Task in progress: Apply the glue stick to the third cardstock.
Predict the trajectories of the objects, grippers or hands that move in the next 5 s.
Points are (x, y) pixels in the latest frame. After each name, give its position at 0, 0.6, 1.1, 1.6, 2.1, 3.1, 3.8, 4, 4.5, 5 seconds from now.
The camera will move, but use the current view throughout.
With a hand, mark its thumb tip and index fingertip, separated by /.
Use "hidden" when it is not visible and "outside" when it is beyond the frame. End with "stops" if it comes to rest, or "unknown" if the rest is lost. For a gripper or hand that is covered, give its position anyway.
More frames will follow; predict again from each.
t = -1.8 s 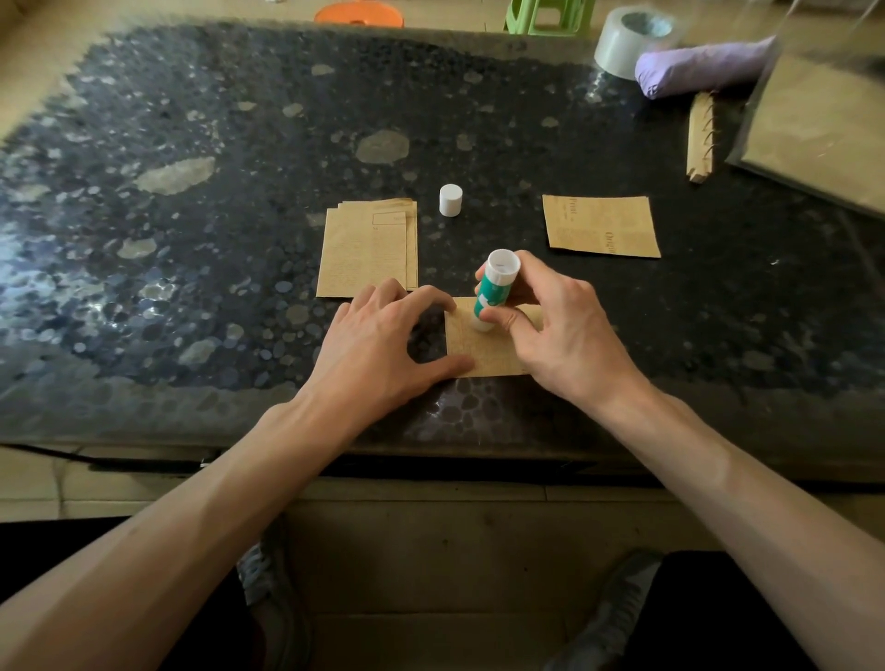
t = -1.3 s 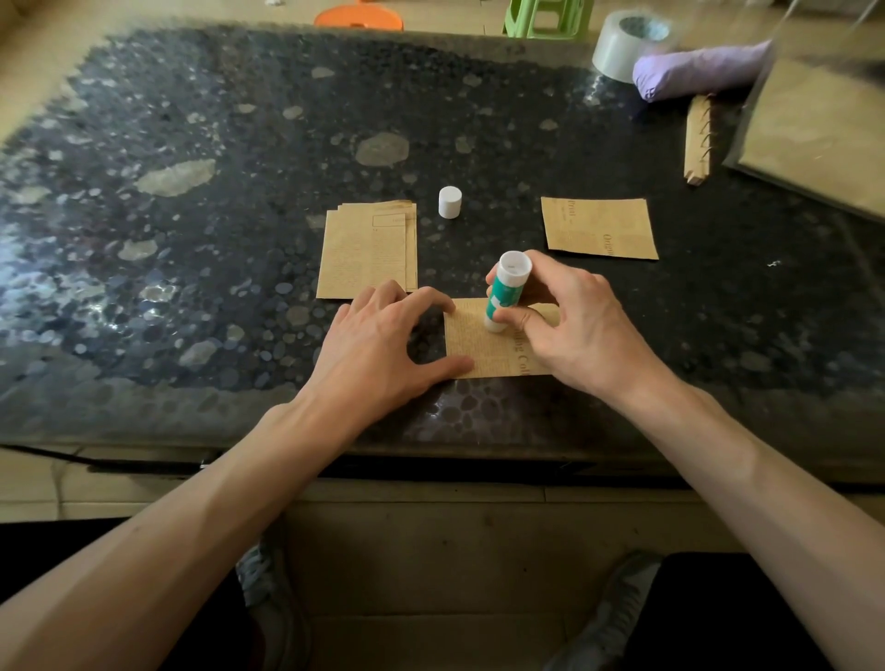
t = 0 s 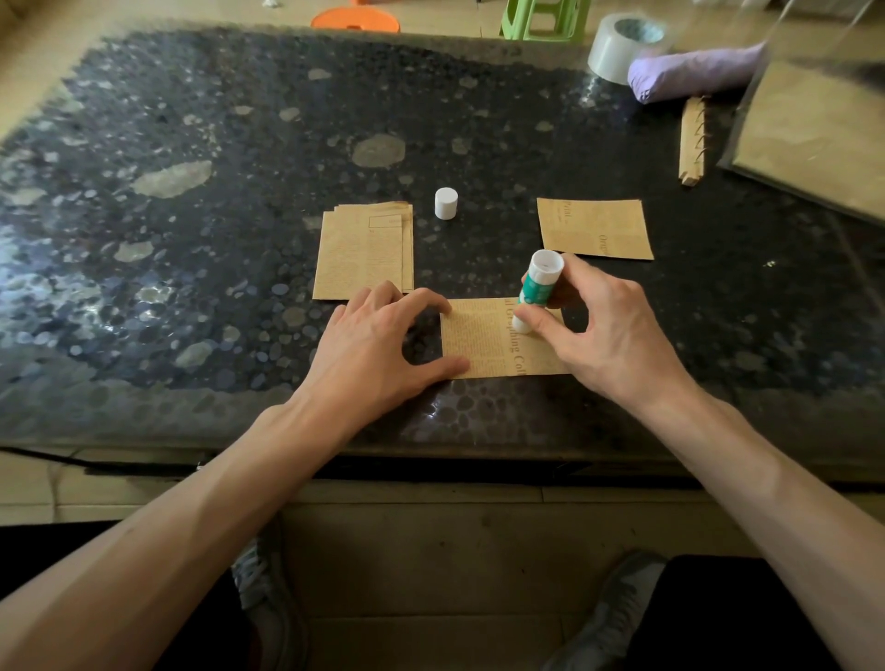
green and white glue stick: (535, 291) (561, 294) (583, 294) (510, 287) (469, 294) (459, 299) (473, 308) (487, 305) (501, 304) (526, 307)
right hand: (516, 310)/(535, 287) (544, 314)/(555, 286) (568, 317)/(577, 285) (489, 300)/(490, 278) (457, 312)/(456, 279) (454, 319)/(448, 287) (463, 324)/(461, 294) (471, 322)/(476, 292) (487, 321)/(487, 290) (510, 321)/(520, 296)

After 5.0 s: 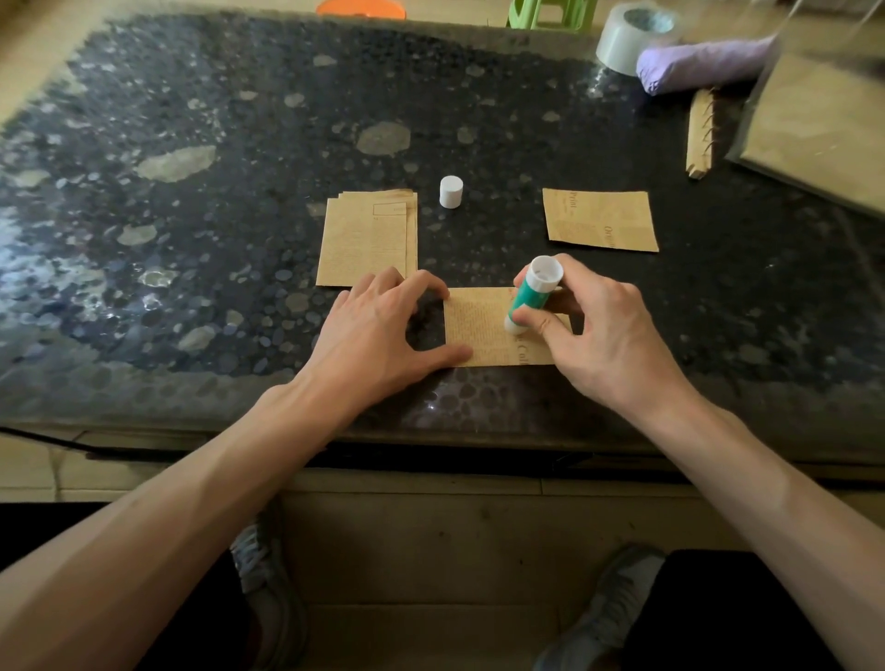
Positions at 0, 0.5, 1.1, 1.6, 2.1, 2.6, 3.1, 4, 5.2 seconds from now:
green and white glue stick: (531, 295) (563, 294) (591, 294) (606, 239) (465, 289) (465, 294) (462, 304) (463, 329) (465, 287)
left hand: (472, 350)/(445, 293) (472, 351)/(447, 294) (473, 351)/(446, 294) (474, 351)/(450, 292) (476, 353)/(449, 288) (476, 354)/(447, 286) (464, 386)/(449, 295) (462, 392)/(451, 295) (463, 393)/(451, 292)
right hand: (515, 309)/(525, 284) (544, 309)/(563, 286) (575, 309)/(587, 279) (579, 251)/(594, 223) (452, 306)/(456, 273) (459, 311)/(450, 279) (453, 323)/(449, 290) (460, 353)/(446, 317) (446, 303)/(457, 268)

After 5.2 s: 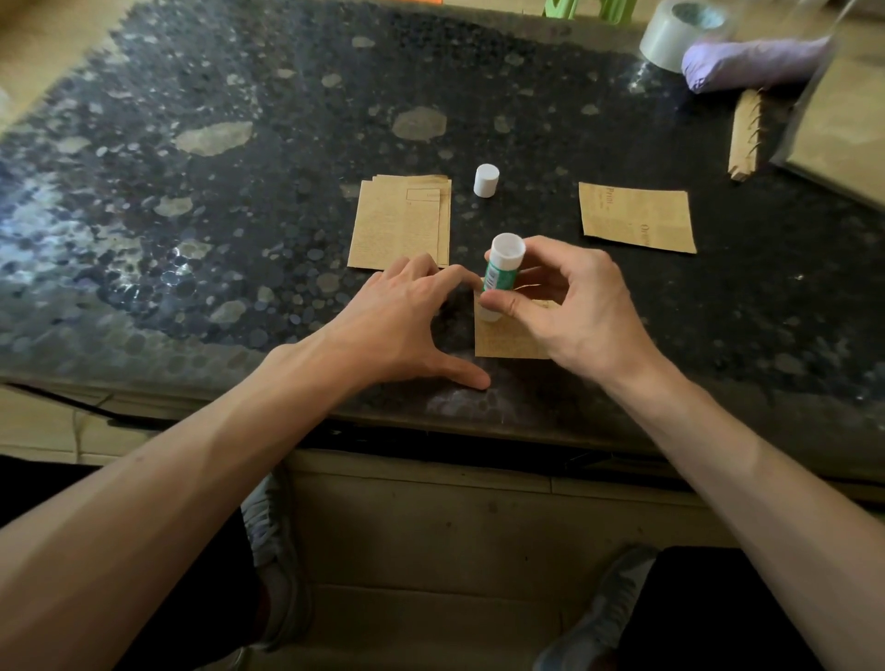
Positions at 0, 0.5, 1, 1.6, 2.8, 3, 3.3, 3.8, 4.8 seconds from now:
green and white glue stick: (499, 277) (496, 290) (496, 309) (496, 318) (510, 294) (516, 299) (515, 313) (534, 303) (526, 286)
left hand: (490, 383)/(481, 281) (490, 383)/(483, 277) (491, 383)/(481, 278) (489, 382)/(481, 278) (489, 381)/(481, 278) (489, 383)/(479, 278) (489, 382)/(479, 278) (494, 375)/(480, 278) (489, 334)/(482, 274)
right hand: (480, 291)/(491, 257) (490, 311)/(489, 276) (483, 333)/(490, 293) (488, 341)/(485, 305) (499, 315)/(495, 275) (499, 322)/(506, 284) (498, 339)/(510, 303) (522, 323)/(523, 301) (510, 306)/(515, 273)

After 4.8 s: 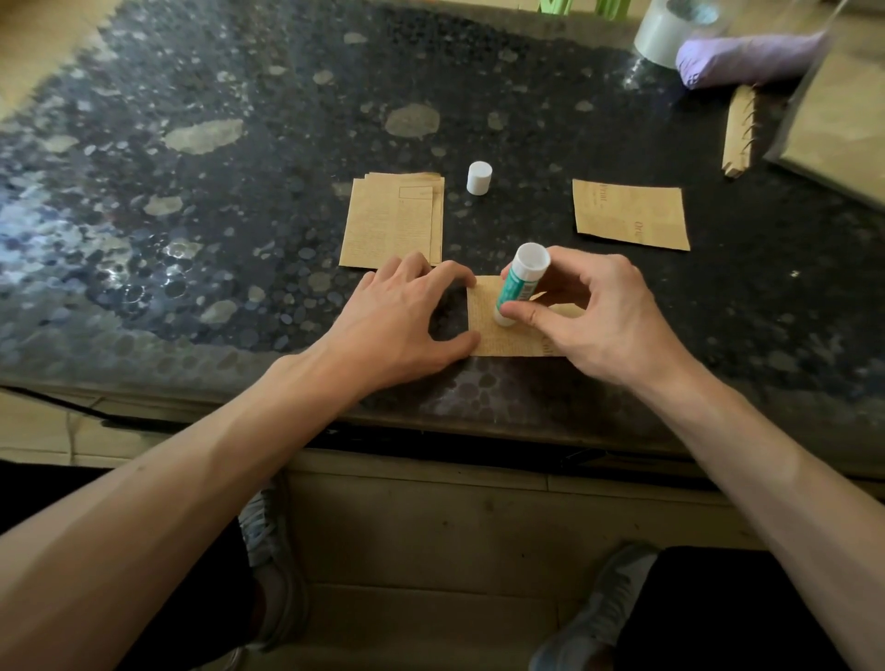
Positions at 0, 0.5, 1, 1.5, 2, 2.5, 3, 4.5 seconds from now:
green and white glue stick: (519, 285) (521, 296) (520, 314) (543, 294) (524, 274) (529, 286) (530, 298) (550, 281)
right hand: (502, 304)/(508, 272) (502, 323)/(511, 285) (506, 347)/(510, 307) (528, 318)/(531, 294) (500, 293)/(514, 266) (514, 310)/(509, 277) (511, 325)/(518, 291) (531, 302)/(533, 271)

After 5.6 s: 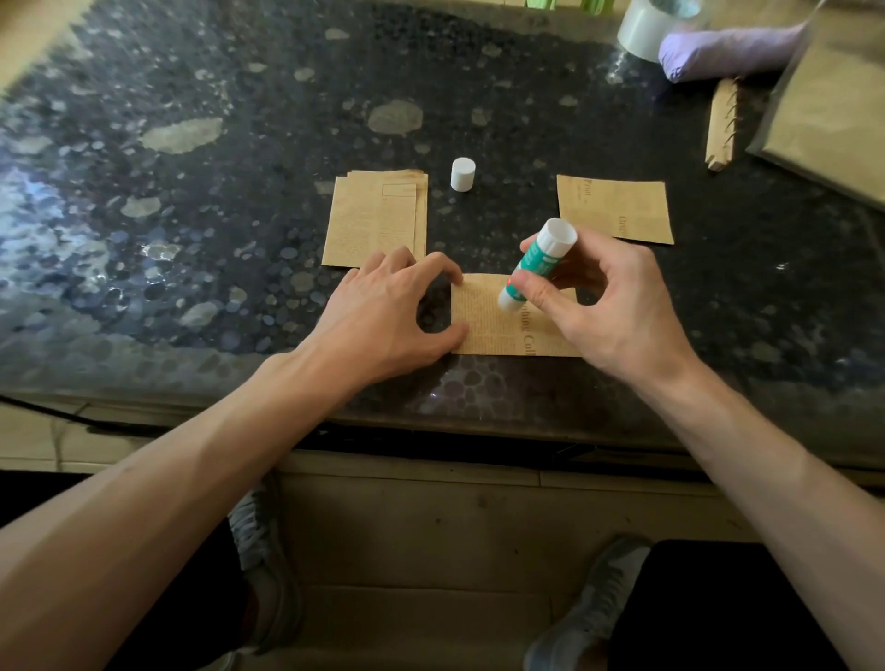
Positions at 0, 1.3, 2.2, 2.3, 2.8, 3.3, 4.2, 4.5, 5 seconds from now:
green and white glue stick: (535, 263) (520, 305) (552, 286) (562, 268) (528, 277) (533, 285) (530, 299) (532, 308) (535, 314)
right hand: (516, 274)/(530, 254) (509, 329)/(504, 295) (545, 303)/(543, 276) (548, 286)/(549, 259) (512, 293)/(525, 265) (523, 308)/(527, 270) (521, 321)/(517, 286) (521, 332)/(519, 294) (516, 341)/(533, 302)

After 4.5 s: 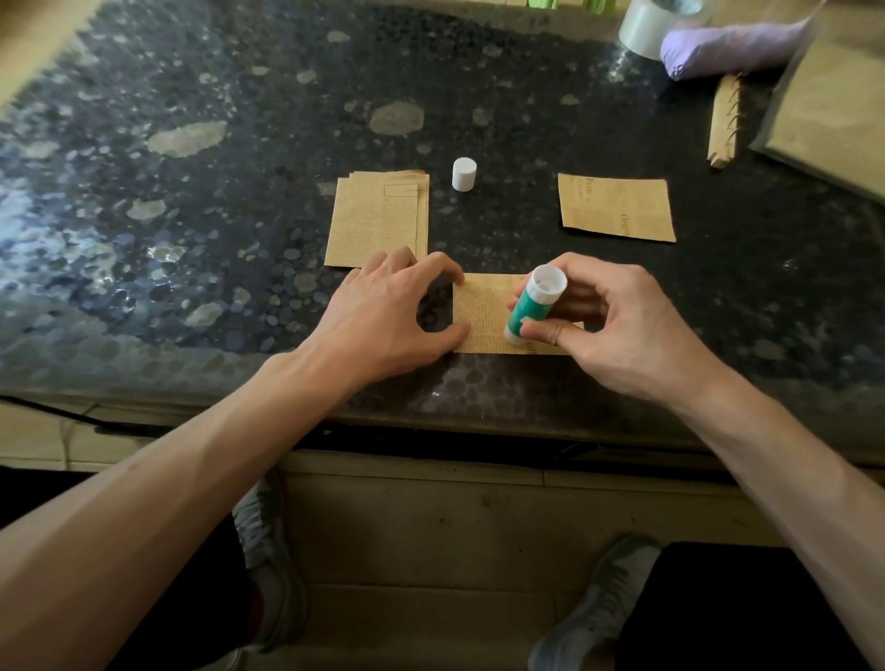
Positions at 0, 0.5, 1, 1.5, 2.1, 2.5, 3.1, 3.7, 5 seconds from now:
green and white glue stick: (532, 306) (536, 312) (572, 270) (541, 274) (538, 292) (538, 304) (563, 290) (550, 278) (554, 316)
right hand: (522, 331)/(520, 293) (516, 340)/(534, 300) (550, 286)/(568, 265) (516, 291)/(542, 261) (523, 317)/(528, 281) (520, 331)/(534, 292) (547, 304)/(554, 282) (523, 294)/(549, 264) (541, 338)/(538, 302)

